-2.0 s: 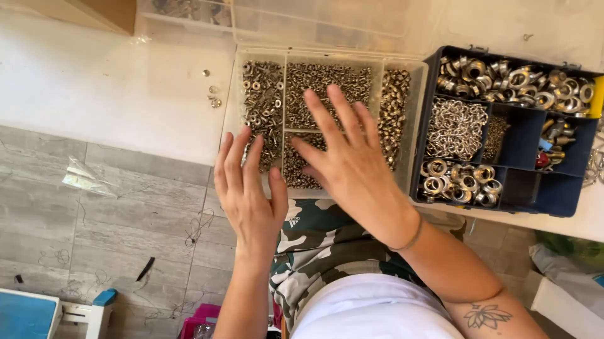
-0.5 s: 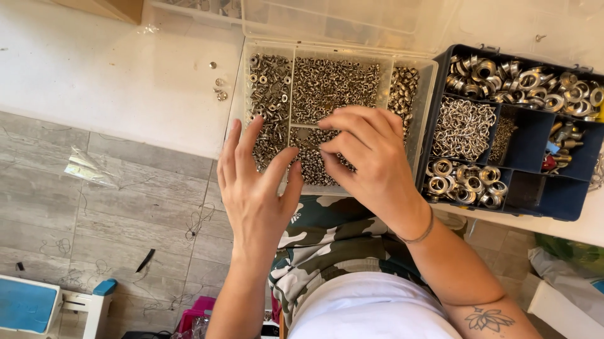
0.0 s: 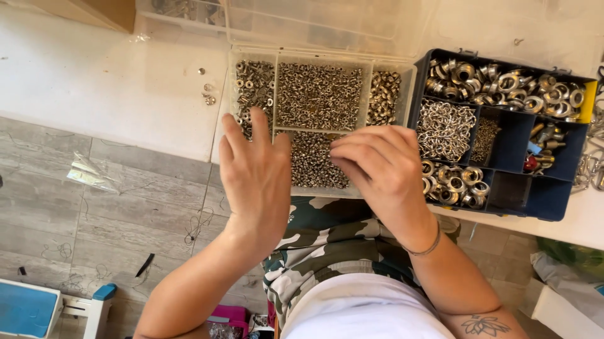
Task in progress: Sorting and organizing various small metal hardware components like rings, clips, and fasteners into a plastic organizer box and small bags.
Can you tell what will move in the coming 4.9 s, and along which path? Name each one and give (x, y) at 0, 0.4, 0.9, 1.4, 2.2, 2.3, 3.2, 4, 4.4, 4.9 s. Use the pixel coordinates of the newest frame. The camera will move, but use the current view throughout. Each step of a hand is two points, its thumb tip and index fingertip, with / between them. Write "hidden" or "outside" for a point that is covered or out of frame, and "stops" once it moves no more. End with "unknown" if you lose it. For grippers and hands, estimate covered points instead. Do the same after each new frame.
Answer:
left hand: (265, 143)/(275, 152) (294, 153)/(294, 152) (358, 168)/(358, 171) (285, 190)/(246, 153) (286, 193)/(248, 152) (287, 192)/(249, 152) (287, 193)/(256, 153) (287, 191)/(259, 153) (282, 193)/(257, 154) (282, 192)/(254, 153)
right hand: (329, 155)/(333, 152) (384, 138)/(388, 134) (360, 161)/(361, 151) (330, 163)/(295, 127) (287, 161)/(281, 159) (285, 164)/(280, 163) (331, 157)/(318, 162) (315, 199)/(319, 174) (318, 203)/(324, 173) (329, 201)/(325, 168)

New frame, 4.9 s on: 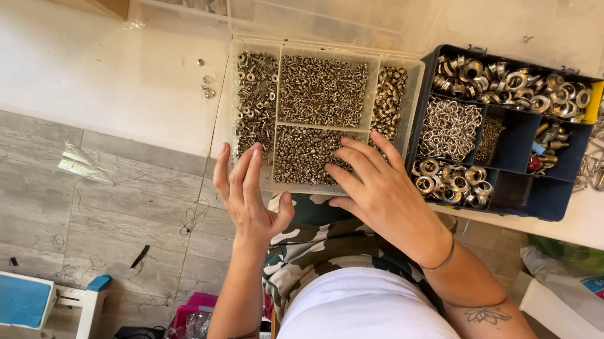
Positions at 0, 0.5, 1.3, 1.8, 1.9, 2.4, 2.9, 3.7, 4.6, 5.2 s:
left hand: (286, 193)/(259, 153) (309, 189)/(257, 144) (278, 172)/(235, 131) (290, 106)/(271, 59) (300, 108)/(282, 69) (427, 39)/outside unknown
right hand: (333, 201)/(330, 169) (334, 196)/(340, 179) (446, 193)/(459, 167) (467, 165)/(477, 140) (471, 167)/(477, 149) (488, 153)/(488, 137) outside unknown

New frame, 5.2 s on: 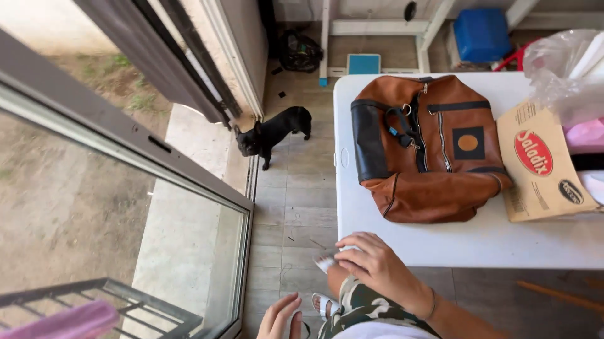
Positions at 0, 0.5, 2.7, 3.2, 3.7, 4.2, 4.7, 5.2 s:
left hand: (298, 308)/(302, 297) (256, 183)/(261, 178) outside outside outside outside outside outside
right hand: (341, 262)/(338, 257) (277, 138)/(277, 136) outside outside outside outside outside outside

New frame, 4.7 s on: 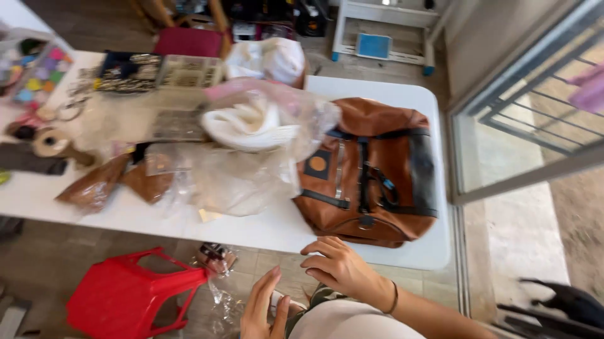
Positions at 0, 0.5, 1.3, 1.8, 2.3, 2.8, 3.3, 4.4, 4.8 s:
clear zip bag of small parts: (172, 158) (172, 158) (172, 158) (172, 158) (179, 158) (163, 150) (143, 156) (182, 163) (172, 155)
triangular brown leather in plastic bag: (149, 181) (149, 181) (149, 181) (149, 181) (149, 181) (151, 180) (141, 190) (160, 203) (154, 200)
bunch of empty clear plastic bags: (179, 191) (179, 191) (164, 204) (127, 196) (182, 203) stops
left hand: (284, 296)/(281, 271) (177, 274)/(178, 256) (100, 195)/(98, 181) (50, 198)/(50, 183) (56, 204)/(61, 196) (138, 195)/(154, 207) (136, 194)/(145, 202) (168, 218)/(170, 226) (164, 216)/(167, 224)
right hand: (306, 270)/(304, 269) (214, 262)/(211, 257) (151, 184)/(142, 180) (120, 185)/(120, 166) (194, 166)/(188, 161) (192, 149)/(190, 148) (158, 170)/(156, 173) (210, 185)/(241, 179) (209, 172)/(226, 178)

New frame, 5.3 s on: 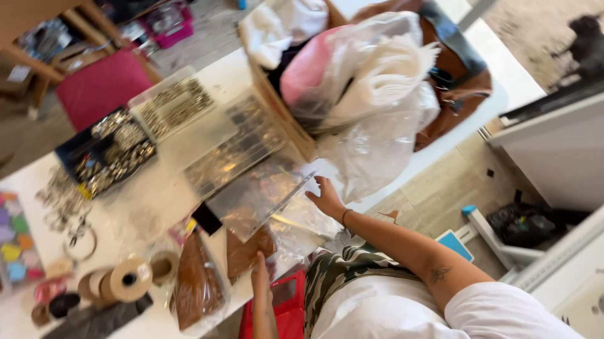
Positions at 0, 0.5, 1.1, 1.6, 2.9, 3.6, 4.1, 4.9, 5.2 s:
left hand: (259, 252)/(272, 259) (328, 248)/(321, 255) (582, 162)/(575, 162) outside outside outside outside outside outside
right hand: (306, 192)/(315, 177) (363, 208)/(358, 203) outside outside outside outside outside outside outside

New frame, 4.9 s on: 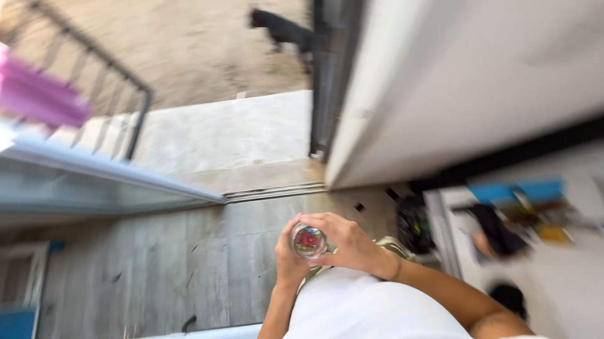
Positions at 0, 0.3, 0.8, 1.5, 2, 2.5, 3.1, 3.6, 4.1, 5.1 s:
small glass jar with colorful bits: (308, 241) (213, 248) (54, 296) outside outside outside outside outside outside outside
left hand: (321, 245)/(298, 219) (242, 241)/(203, 236) (87, 273)/(75, 293) outside outside outside outside outside outside outside
right hand: (306, 263)/(303, 222) (224, 252)/(200, 234) (19, 293)/outside outside outside outside outside outside outside outside

